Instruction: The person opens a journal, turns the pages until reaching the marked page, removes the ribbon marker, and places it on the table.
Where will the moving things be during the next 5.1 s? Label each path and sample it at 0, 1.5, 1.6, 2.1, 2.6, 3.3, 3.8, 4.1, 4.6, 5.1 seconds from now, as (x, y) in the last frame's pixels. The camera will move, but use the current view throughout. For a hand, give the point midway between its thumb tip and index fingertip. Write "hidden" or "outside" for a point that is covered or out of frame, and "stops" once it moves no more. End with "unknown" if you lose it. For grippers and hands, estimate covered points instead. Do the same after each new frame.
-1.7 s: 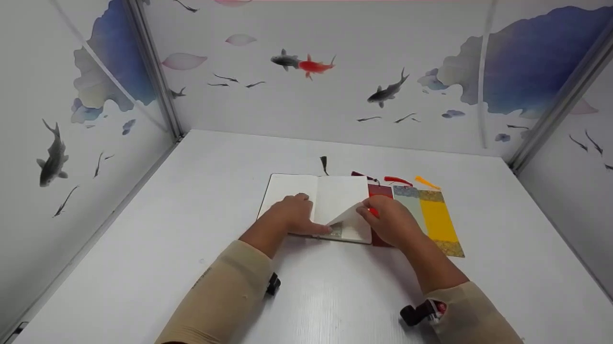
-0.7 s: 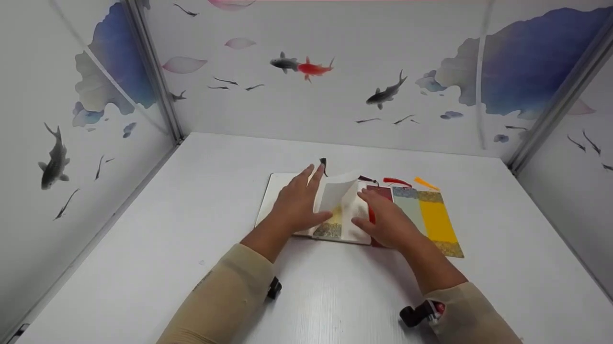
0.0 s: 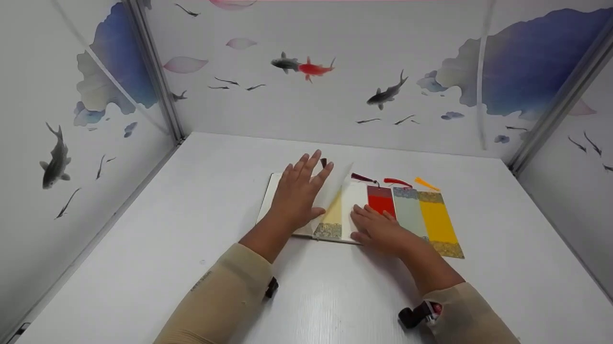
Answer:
cream bookmark with dark tassel: (332, 211) (332, 211) (332, 211) (332, 211) (311, 206) (335, 208) (346, 209) (348, 212) (350, 212) (352, 209)
left hand: (333, 188) (308, 208) stops

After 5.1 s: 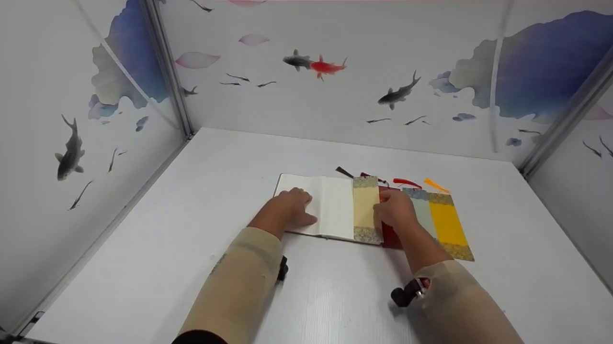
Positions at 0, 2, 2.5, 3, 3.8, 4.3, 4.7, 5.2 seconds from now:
cream bookmark with dark tassel: (367, 208) hidden hidden hidden (479, 230) stops

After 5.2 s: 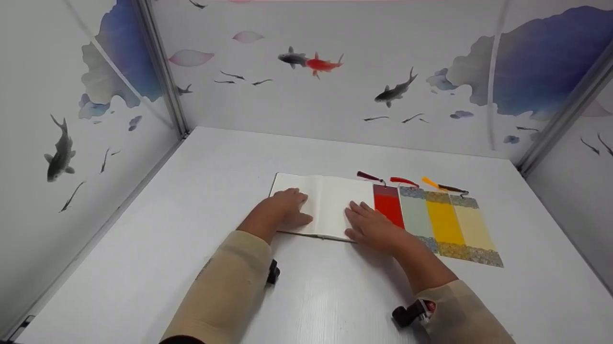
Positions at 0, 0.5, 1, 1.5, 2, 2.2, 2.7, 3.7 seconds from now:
gray-brown journal with white pages: (320, 206) (320, 206) (319, 205) (321, 203) (330, 201) (337, 202) (344, 203) (351, 207)
left hand: (313, 207) (308, 202) (288, 199) (289, 187) (313, 176) (326, 177) (345, 180) (352, 196)

